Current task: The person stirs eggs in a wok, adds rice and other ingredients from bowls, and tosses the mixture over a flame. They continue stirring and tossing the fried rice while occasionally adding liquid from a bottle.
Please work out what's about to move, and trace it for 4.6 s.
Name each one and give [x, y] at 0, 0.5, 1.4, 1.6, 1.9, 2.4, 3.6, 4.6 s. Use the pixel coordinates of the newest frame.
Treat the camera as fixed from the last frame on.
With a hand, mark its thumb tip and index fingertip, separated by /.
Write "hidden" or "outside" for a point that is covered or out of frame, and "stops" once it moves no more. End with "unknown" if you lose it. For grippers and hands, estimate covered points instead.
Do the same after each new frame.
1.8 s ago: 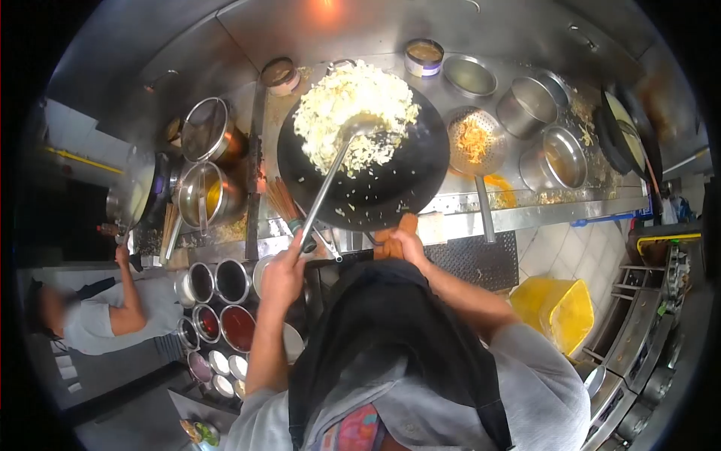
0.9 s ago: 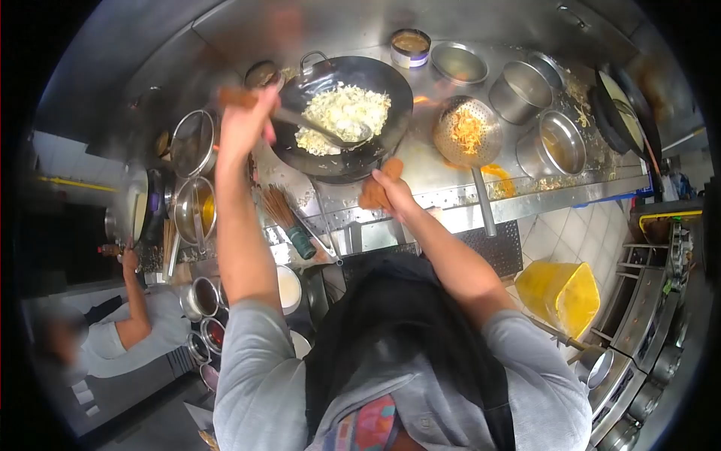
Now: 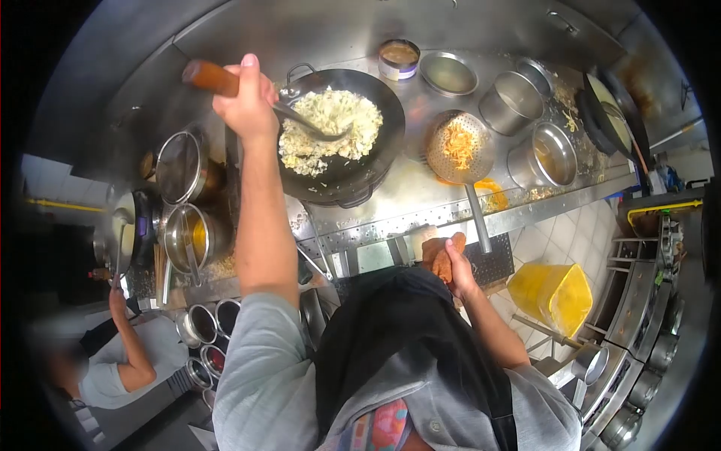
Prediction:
black wok: [336, 135] [336, 135] [333, 137] [334, 138] [333, 144] [337, 197] [364, 194] [339, 135]
metal ladle with wooden handle: [277, 107] [323, 127] [315, 85] [293, 90] [285, 106] [256, 123] [256, 120] [304, 110]
orange cloth: [443, 258] [458, 270] [364, 201] [365, 200] [362, 208] [391, 264] [395, 257] [365, 200]
left hand: [249, 63]/[254, 83] [319, 92]/[318, 111] [299, 43]/[297, 59] [277, 31]/[274, 45] [258, 54]/[258, 65] [200, 63]/[202, 81] [216, 60]/[216, 82] [309, 62]/[302, 79]
right hand: [448, 243]/[436, 248] [463, 251]/[449, 258] [359, 189]/[354, 198] [356, 192]/[354, 200] [358, 196]/[346, 206] [385, 247]/[374, 245] [393, 243]/[381, 240] [364, 187]/[356, 191]

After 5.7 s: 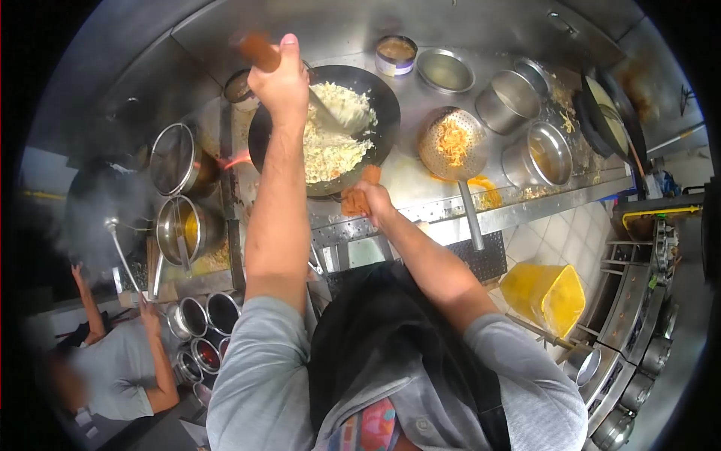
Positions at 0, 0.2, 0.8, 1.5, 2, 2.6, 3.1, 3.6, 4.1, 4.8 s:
black wok: [326, 131] [325, 131] [325, 130] [325, 126] [324, 128] [321, 129] [321, 128] [324, 138] [344, 179] [349, 164]
metal ladle with wooden handle: [306, 90] [305, 107] [302, 112] [290, 94] [273, 73] [259, 101] [256, 123] [264, 104] [248, 118] [280, 139]
orange cloth: [358, 194] [358, 194] [358, 194] [358, 194] [359, 194] [361, 194] [362, 193] [363, 198] [391, 257] [371, 233]
left hand: [292, 44]/[291, 63] [284, 52]/[287, 69] [296, 67]/[293, 84] [269, 46]/[268, 60] [249, 20]/[255, 35] [217, 51]/[218, 64] [235, 77]/[238, 94] [233, 38]/[233, 51] [195, 52]/[198, 74] [243, 91]/[249, 111]
right hand: [356, 184]/[349, 189] [358, 182]/[350, 187] [359, 185]/[351, 191] [355, 182]/[347, 188] [356, 185]/[349, 191] [359, 183]/[350, 190] [359, 184]/[351, 190] [360, 189]/[352, 194] [390, 245]/[378, 239] [370, 224]/[363, 226]

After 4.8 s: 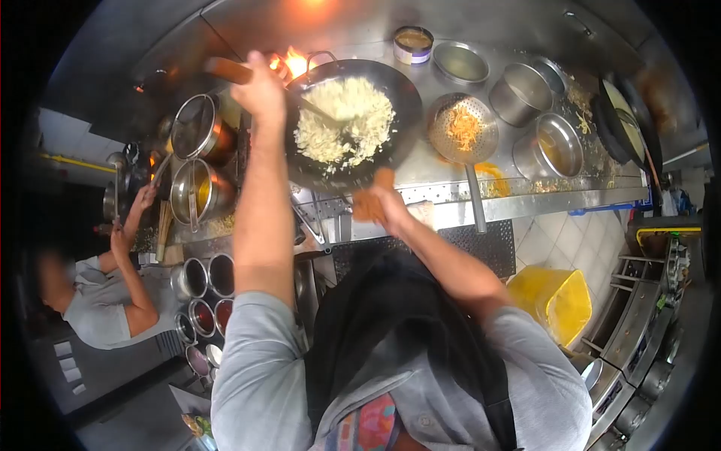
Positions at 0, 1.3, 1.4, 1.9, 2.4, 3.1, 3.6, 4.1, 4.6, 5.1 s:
black wok: [350, 126] [334, 103] [334, 103] [334, 103] [334, 103] [334, 103] [334, 98] [333, 101] [335, 116] [349, 124]
metal ladle with wooden handle: [288, 97] [286, 67] [291, 70] [306, 66] [296, 74] [298, 95] [270, 66] [308, 80] [275, 88] [286, 88]
orange cloth: [371, 200] [399, 205] [424, 225] [451, 242] [462, 256] [440, 233] [357, 164] [359, 165] [361, 181] [376, 200]
left hand: [259, 54]/[263, 72] [277, 17]/[280, 37] [279, 26]/[279, 46] [302, 8]/[298, 23] [276, 32]/[278, 44] [287, 55]/[288, 70] [235, 20]/[238, 35] [281, 37]/[284, 50] [244, 38]/[245, 53] [251, 41]/[258, 55]
right hand: [370, 190]/[364, 193] [407, 182]/[399, 194] [433, 209]/[424, 220] [460, 226]/[447, 234] [468, 239]/[453, 244] [453, 212]/[437, 225] [360, 143]/[354, 161] [358, 152]/[349, 157] [360, 171]/[354, 176] [375, 191]/[366, 191]

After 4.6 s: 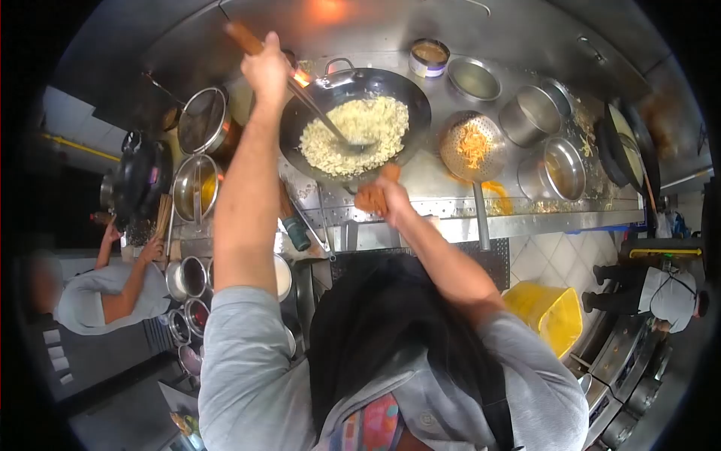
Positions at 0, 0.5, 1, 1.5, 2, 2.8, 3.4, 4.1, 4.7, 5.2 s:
black wok: [355, 126] [369, 136] [369, 148] [365, 147] [353, 116] stops
metal ladle with wooden handle: [300, 92] [311, 93] [300, 90] [277, 65] [313, 104] [325, 72] [326, 76] [289, 91] [298, 111] [294, 83]
orange cloth: [375, 193] [390, 213] [402, 234] [402, 228] [391, 195] [452, 255] [459, 258] [459, 263] [415, 222] [368, 178]
left hand: [272, 36]/[272, 51] [280, 40]/[285, 55] [263, 33]/[267, 56] outside/[238, 22] [307, 56]/[308, 73] [324, 12]/[316, 24] [306, 25]/[308, 37] [252, 52]/[253, 61] [278, 60]/[278, 79] [283, 33]/[283, 52]
right hand: [375, 183]/[367, 188] [389, 204]/[380, 204] [396, 218]/[384, 222] [403, 218]/[390, 215] [393, 176]/[387, 185] [456, 244]/[447, 250] [462, 243]/[451, 249] [464, 243]/[448, 248] [430, 199]/[413, 214] [372, 161]/[365, 173]

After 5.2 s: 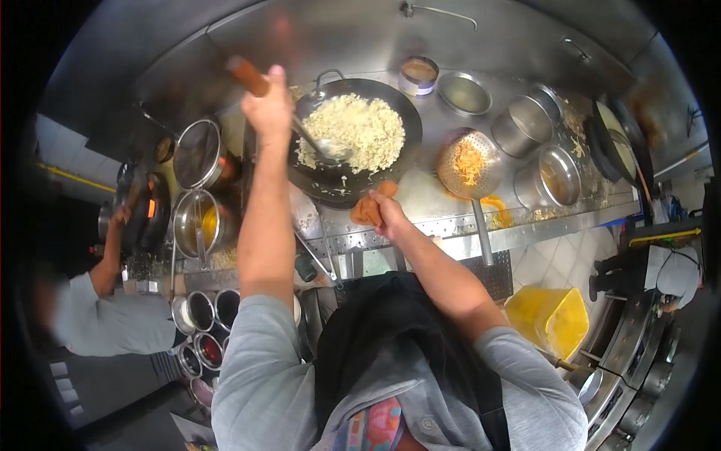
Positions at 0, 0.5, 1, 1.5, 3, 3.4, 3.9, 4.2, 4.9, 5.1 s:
black wok: [350, 141] [353, 139] [360, 160] [367, 176] [352, 140] stops
metal ladle with wooden handle: [293, 121] [304, 109] [311, 123] [303, 132] [318, 124] [317, 102] [319, 92] [287, 82] [271, 123] [304, 114]
orange cloth: [370, 206] [372, 204] [381, 225] [395, 261] [377, 205] stops
left hand: [278, 68]/[279, 88] [275, 68]/[278, 80] [279, 68]/[281, 80] [268, 79]/[274, 101] [318, 81]/[317, 92] [308, 46]/[305, 63] [297, 50]/[298, 63] [253, 44]/[260, 57] [246, 72]/[248, 89] [278, 66]/[279, 82]
right hand: [373, 189]/[366, 202] [369, 199]/[364, 202] [386, 224]/[383, 229] [395, 250]/[386, 248] [376, 194]/[369, 196] stops

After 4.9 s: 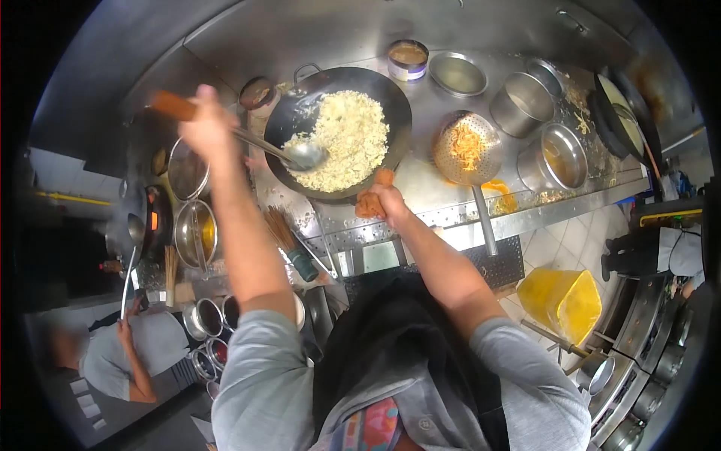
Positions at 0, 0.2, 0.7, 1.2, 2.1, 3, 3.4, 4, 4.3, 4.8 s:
black wok: [338, 133] [337, 134] [337, 133] [338, 139] [359, 182] [358, 182] [342, 140] stops
metal ladle with wooden handle: [243, 135] [277, 120] [284, 142] [280, 112] [262, 148] [237, 138] [303, 136] [308, 111] [312, 112] [328, 116]
orange cloth: [372, 198] [373, 197] [373, 198] [375, 201] [403, 266] [403, 263] [367, 202] stops
left hand: [210, 88]/[215, 105] [244, 75]/[246, 91] [264, 96]/[269, 115] [251, 57]/[249, 70] [204, 99]/[219, 119] [179, 70]/[182, 106] [281, 85]/[282, 101] [313, 46]/[306, 66] [307, 56]/[301, 73] [308, 69]/[317, 88]
right hand: [371, 188]/[363, 194] [372, 188]/[365, 194] [371, 188]/[365, 195] [372, 193]/[365, 197] [401, 260]/[391, 261] [403, 253]/[393, 250] [364, 193]/[360, 196] [371, 194]/[365, 193] [368, 193]/[364, 192] [370, 190]/[369, 189]

